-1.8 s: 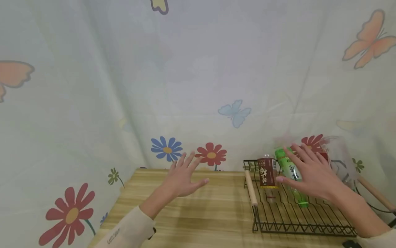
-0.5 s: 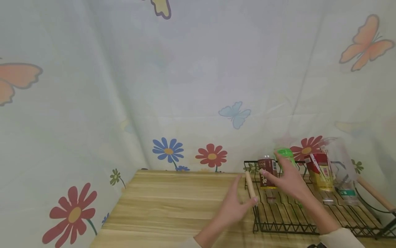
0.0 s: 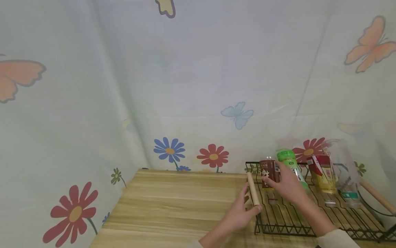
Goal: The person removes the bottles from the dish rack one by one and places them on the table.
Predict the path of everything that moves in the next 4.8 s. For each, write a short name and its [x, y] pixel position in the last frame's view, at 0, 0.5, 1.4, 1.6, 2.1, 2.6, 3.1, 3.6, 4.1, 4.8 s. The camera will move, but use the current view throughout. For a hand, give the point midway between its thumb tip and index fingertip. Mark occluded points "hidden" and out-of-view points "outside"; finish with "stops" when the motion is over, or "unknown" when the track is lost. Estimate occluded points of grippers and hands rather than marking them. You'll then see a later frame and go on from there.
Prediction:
brown-labeled plastic bottle: [269, 176] [270, 177] [269, 176] [269, 175] [267, 176] [265, 171] [259, 166] [250, 173] [247, 180] [245, 181]
left hand: [249, 190] [249, 191] [249, 191] [249, 191] [250, 191] [249, 191] [234, 167] [233, 170] [237, 177] [235, 180]
right hand: [264, 168] [266, 171] [266, 175] [265, 176] [263, 179] [262, 172] [256, 169] [248, 174] [242, 180] [238, 181]

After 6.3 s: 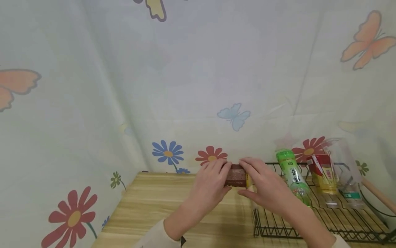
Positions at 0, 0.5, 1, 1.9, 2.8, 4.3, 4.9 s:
brown-labeled plastic bottle: [238, 176] [219, 167] [188, 157] [138, 158] [148, 178] stops
left hand: [227, 175] [209, 167] [186, 157] [138, 158] [145, 177] stops
right hand: [234, 177] [250, 167] [265, 162] [283, 165] [285, 169] [286, 176] [288, 180]

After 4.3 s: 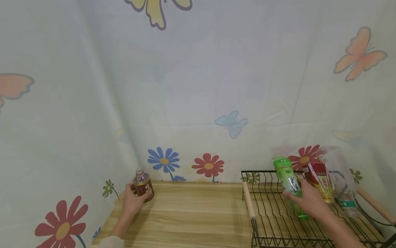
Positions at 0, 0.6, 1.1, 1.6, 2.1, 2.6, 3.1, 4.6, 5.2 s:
green tea bottle: [290, 184] [291, 187] [290, 180] [288, 170] [267, 171] [236, 195] [232, 204] [234, 198] [230, 200]
left hand: [141, 187] [140, 186] [135, 175] [150, 164] [194, 171] [221, 189] [227, 199] [228, 199] [226, 196]
right hand: [283, 183] [285, 188] [287, 181] [279, 174] [262, 178] [242, 193] [236, 200] [233, 200] [235, 197]

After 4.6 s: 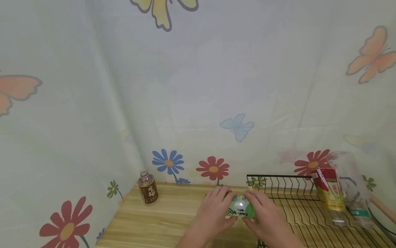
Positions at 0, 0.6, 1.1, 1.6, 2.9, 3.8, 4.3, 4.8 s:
green tea bottle: [237, 207] [235, 204] [222, 189] [193, 173] [164, 179] [167, 183] stops
red and gold labeled bottle: [330, 192] [330, 192] [330, 192] [330, 192] [330, 192] [332, 198] [330, 198] [325, 198]
left hand: [232, 204] [230, 201] [216, 187] [191, 173] [162, 177] [163, 182] stops
right hand: [238, 205] [240, 202] [260, 190] [286, 183] [321, 181] [321, 186] [319, 186] [315, 187]

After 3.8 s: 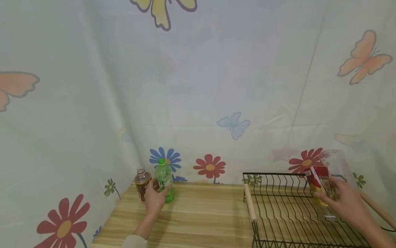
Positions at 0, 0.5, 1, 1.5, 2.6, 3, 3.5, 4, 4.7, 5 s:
red and gold labeled bottle: [322, 187] [320, 187] [316, 187] [316, 188] [312, 188] [312, 181] [297, 180] [266, 190] [248, 197] [251, 195]
left hand: [160, 180] [161, 181] [161, 181] [161, 180] [160, 174] [157, 169] [171, 160] [210, 179] [234, 195] [235, 195]
right hand: [314, 183] [312, 183] [308, 184] [310, 185] [308, 192] [306, 185] [291, 183] [267, 190] [246, 196] [246, 196]

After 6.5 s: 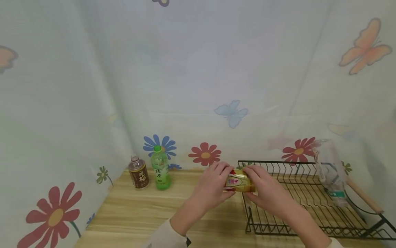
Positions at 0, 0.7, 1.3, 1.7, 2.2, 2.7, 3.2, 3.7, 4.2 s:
red and gold labeled bottle: [236, 180] [235, 179] [234, 180] [225, 175] [201, 165] [188, 162] [186, 169] [186, 174] [186, 177]
left hand: [230, 179] [229, 178] [228, 179] [218, 174] [196, 167] [184, 162] [182, 169] [182, 174] [182, 176]
right hand: [239, 181] [235, 179] [234, 180] [240, 173] [268, 162] [298, 153] [318, 156] [324, 163] [325, 168]

